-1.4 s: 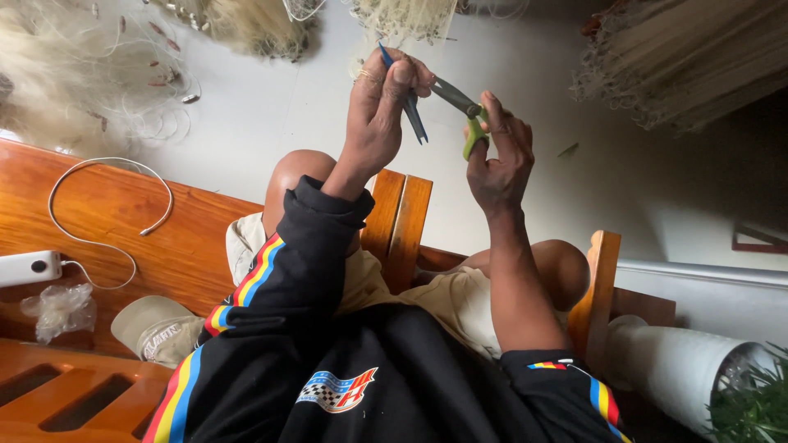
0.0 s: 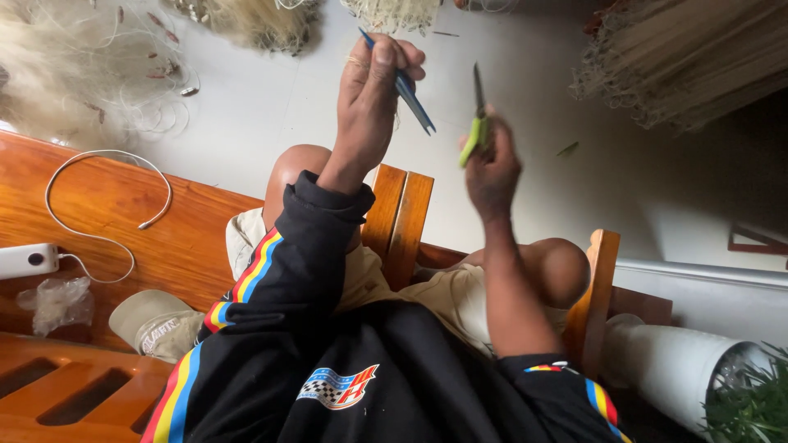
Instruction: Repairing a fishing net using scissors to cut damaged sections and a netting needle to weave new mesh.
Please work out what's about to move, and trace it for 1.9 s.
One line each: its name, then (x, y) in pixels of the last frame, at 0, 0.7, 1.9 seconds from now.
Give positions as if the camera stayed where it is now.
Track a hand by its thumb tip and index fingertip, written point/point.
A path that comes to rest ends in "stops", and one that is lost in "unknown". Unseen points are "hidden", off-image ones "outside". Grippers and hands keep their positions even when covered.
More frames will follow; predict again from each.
green-handled scissors: (479, 119) (400, 217) (442, 229)
blue netting needle: (399, 82) (383, 88) (506, 170)
translucent fishing net: (394, 16) (401, 11) outside
left hand: (382, 49)/(401, 62) (363, 47)/(387, 49) (487, 119)/(487, 75)
right hand: (467, 137)/(486, 111) (412, 227)/(417, 226) (542, 111)/(479, 132)

